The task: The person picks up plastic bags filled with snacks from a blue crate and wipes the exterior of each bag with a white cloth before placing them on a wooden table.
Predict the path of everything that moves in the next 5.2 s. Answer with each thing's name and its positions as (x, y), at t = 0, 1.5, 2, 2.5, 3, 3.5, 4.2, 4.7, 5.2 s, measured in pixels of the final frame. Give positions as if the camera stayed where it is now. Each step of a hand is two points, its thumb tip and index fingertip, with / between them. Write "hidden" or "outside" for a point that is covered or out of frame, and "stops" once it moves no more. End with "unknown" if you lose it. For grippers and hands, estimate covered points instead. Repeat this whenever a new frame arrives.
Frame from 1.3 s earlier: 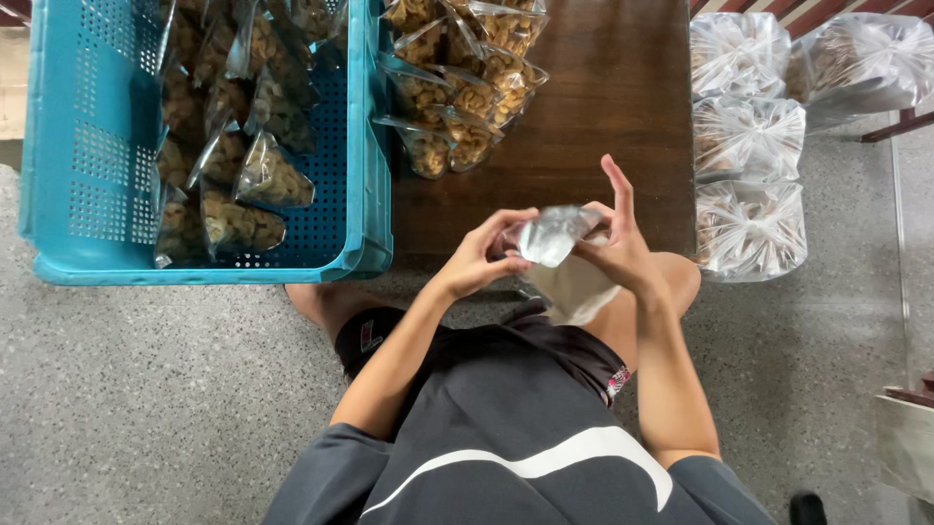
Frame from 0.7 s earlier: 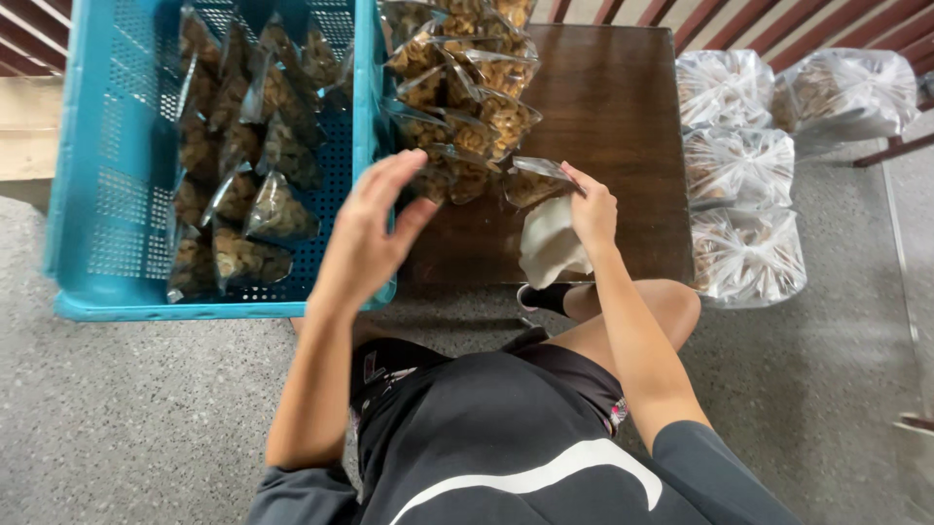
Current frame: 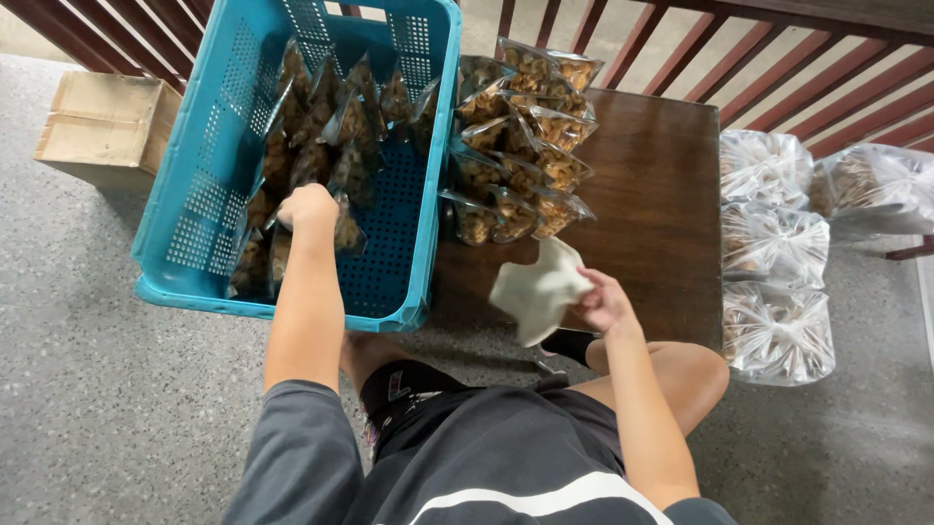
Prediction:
white cloth: (537, 292) (567, 306) (577, 365) (552, 329) (558, 340) (520, 350) (519, 315) (521, 332) (501, 316)
clear snack pouch: (296, 222) (352, 288) (469, 401) (467, 403) (473, 393) (472, 405) (484, 402) (482, 412) (478, 411)
left hand: (344, 198)/(315, 198) (256, 214)/(266, 198) (436, 302)/(455, 287) (477, 285)/(464, 298) (476, 298)/(475, 279) (478, 298)/(480, 295) (482, 291)/(487, 305) (481, 312)/(490, 288) (470, 304)/(487, 304)
right hand: (579, 261)/(568, 263) (563, 293)/(542, 262) (522, 380)/(506, 341) (518, 323)/(518, 308) (538, 351)/(552, 285) (506, 364)/(503, 319) (511, 318)/(520, 297) (513, 321)/(522, 316) (517, 346)/(513, 324)

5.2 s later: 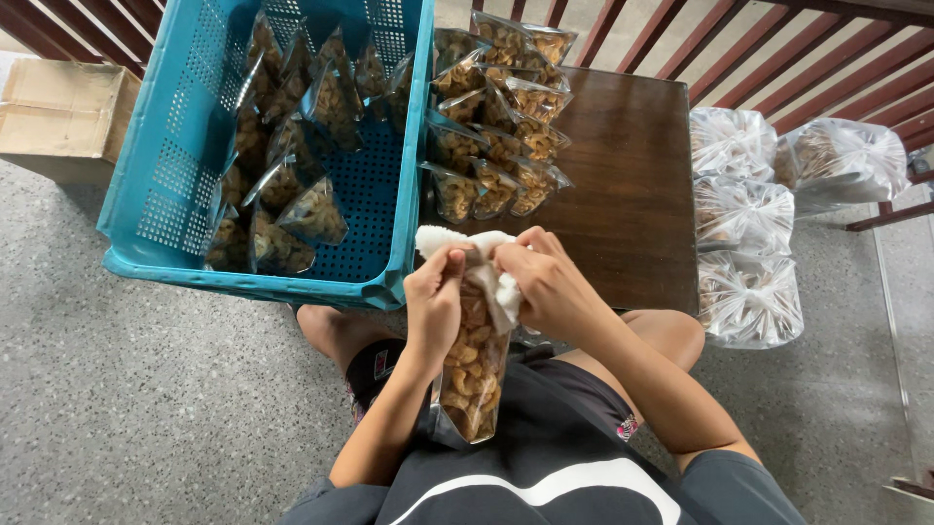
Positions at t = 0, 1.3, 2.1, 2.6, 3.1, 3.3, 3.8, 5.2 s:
white cloth: (489, 265) (489, 297) (534, 309) (523, 306) (550, 325) (548, 300) (506, 314) (516, 331)
clear snack pouch: (471, 353) (471, 370) (469, 352) (470, 330) (508, 288) (500, 282) (482, 276) (444, 222)
left hand: (458, 255)/(475, 255) (485, 274)/(470, 261) (461, 248)/(459, 256) (467, 223)/(470, 232) (481, 186)/(462, 170) (522, 237)/(504, 216) (476, 280)/(487, 218) (377, 252)/(427, 254)
right hand: (505, 295)/(501, 272) (515, 296)/(487, 272) (540, 306)/(527, 262) (536, 270)/(527, 249) (527, 302)/(516, 295) (547, 281)/(537, 274) (472, 276)/(493, 198) (486, 313)/(509, 263)

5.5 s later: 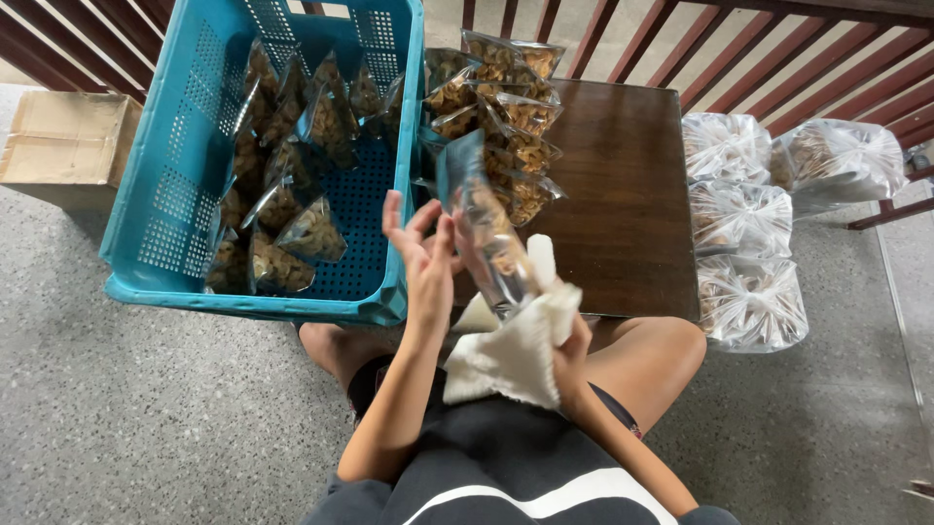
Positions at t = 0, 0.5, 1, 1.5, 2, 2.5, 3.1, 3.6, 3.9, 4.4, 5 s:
white cloth: (514, 350) (519, 300) (515, 347) (503, 325) (493, 303) (500, 291) (543, 309) (502, 299) (524, 276) (537, 281) (557, 297)
clear snack pouch: (485, 230) (494, 263) (506, 249) (488, 240) (454, 218) (446, 233) stops
clear snack pouch: (312, 232) (312, 232) (312, 232) (312, 232) (312, 232) (312, 232) (312, 232) (317, 236) (317, 228) (346, 154) (492, 333)
left hand: (436, 226)/(397, 197) (489, 296)/(482, 238) (478, 252)/(484, 208) (507, 245)/(461, 216) (466, 217)/(422, 202) (486, 261)/(471, 245) (511, 275)/(517, 264) (331, 226)/(309, 211) (296, 204)/(296, 203) (294, 149)/(274, 140) (508, 232)/(504, 246)
right hand: (535, 321)/(548, 288) (505, 261)/(515, 213) (510, 319)/(529, 269) (487, 282)/(512, 240) (506, 281)/(520, 277) (508, 278)/(512, 259) (560, 256)/(533, 264) (533, 255)/(521, 238) (521, 255)/(510, 234) (520, 252)/(513, 228) (548, 287)/(547, 263)

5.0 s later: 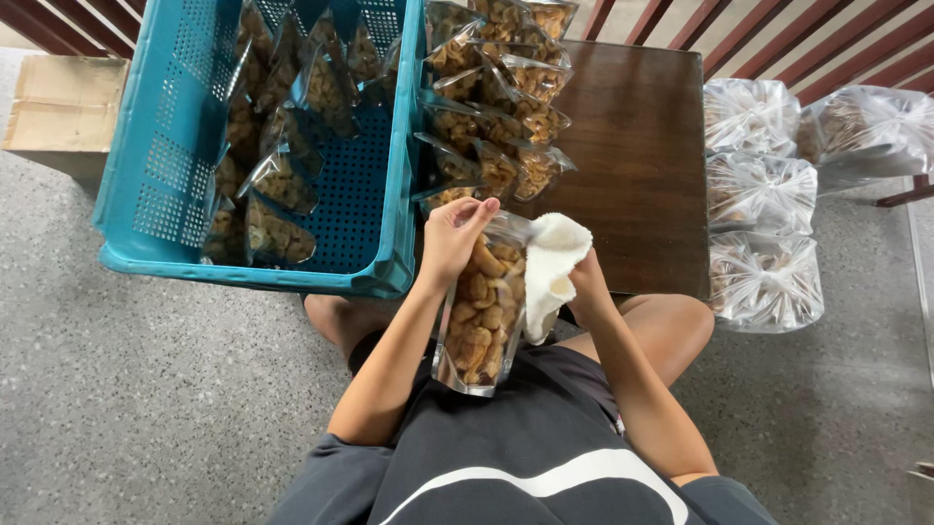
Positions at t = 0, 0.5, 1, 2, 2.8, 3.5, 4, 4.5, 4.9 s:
white cloth: (552, 270) (572, 230) (539, 257) (542, 241) (549, 243) (523, 266) (538, 265) (534, 273) (534, 282)
clear snack pouch: (483, 306) (483, 313) (489, 320) (492, 320) (488, 323) (491, 331) (484, 328) (478, 313) (492, 280)
left hand: (498, 203)/(495, 218) (492, 225)/(492, 228) (503, 224)/(504, 241) (494, 226)/(503, 240) (487, 228)/(500, 232) (489, 248)/(503, 228) (467, 243)/(474, 240) (443, 228)/(450, 231) (465, 231)/(451, 212)
right hand: (542, 259)/(541, 235) (542, 285)/(547, 235) (535, 246)/(528, 233) (544, 259)/(526, 238) (549, 262)/(549, 247) (518, 247)/(524, 248) (541, 264)/(542, 259) (517, 286)/(504, 267) (516, 298)/(509, 260)

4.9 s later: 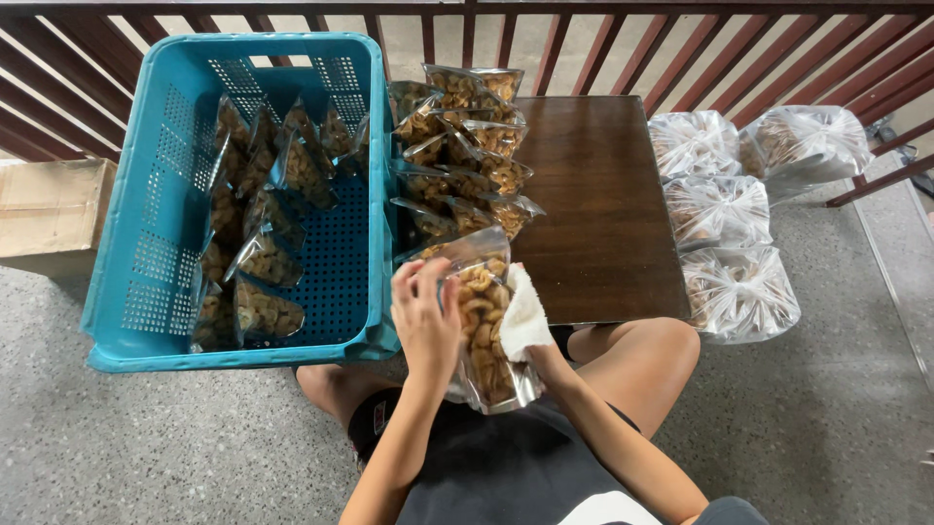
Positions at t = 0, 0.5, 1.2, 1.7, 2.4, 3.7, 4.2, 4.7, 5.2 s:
white cloth: (522, 318) (497, 290) (516, 358) (502, 359) (492, 370) (496, 288) (520, 310) (519, 321) (539, 337)
clear snack pouch: (482, 321) (509, 355) (440, 283) (474, 288) (464, 278) (469, 255) stops
clear snack pouch: (362, 146) (362, 146) (362, 146) (362, 146) (362, 146) (362, 146) (361, 147) (309, 167) (480, 397)
left hand: (451, 277)/(436, 260) (488, 336)/(474, 279) (411, 301)/(430, 291) (431, 300)/(457, 252) (435, 294)/(442, 245) (371, 162)/(345, 143) (349, 154)/(352, 157) (250, 161)/(251, 156) (461, 297)/(462, 292)
right hand: (507, 336)/(496, 300) (472, 339)/(491, 254) (509, 311)/(499, 318) (479, 372)/(497, 290) (481, 360)/(502, 300) (513, 264)/(516, 220) (549, 301)/(550, 293) (549, 306)/(528, 299) (552, 343)/(540, 311)

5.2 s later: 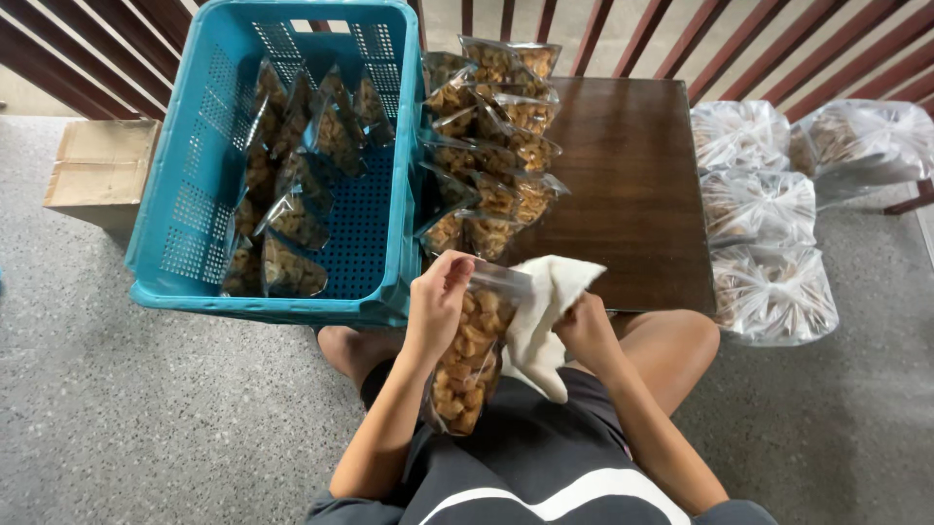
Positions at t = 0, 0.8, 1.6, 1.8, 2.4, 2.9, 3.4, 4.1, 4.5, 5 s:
white cloth: (546, 318) (524, 313) (506, 320) (513, 310) (552, 296) (528, 323) (535, 302) (558, 310) (535, 364) (563, 312)
clear snack pouch: (471, 350) (458, 372) (455, 372) (454, 364) (470, 356) (456, 367) (466, 368) (483, 316) (500, 312) (502, 344)
left hand: (469, 266)/(471, 263) (479, 276)/(482, 265) (469, 270)/(484, 273) (469, 260)/(480, 269) (492, 288)/(496, 277) (486, 287)/(499, 270) (499, 282)/(508, 272) (467, 211)/(484, 226) (494, 211)/(494, 198) (557, 296)/(539, 284)
right hand: (558, 325)/(550, 292) (518, 323)/(518, 289) (490, 296)/(475, 279) (506, 298)/(508, 283) (551, 268)/(542, 246) (524, 299)/(504, 282) (530, 313)/(522, 293) (537, 320)/(519, 307) (521, 306)/(508, 312) (548, 284)/(558, 253)

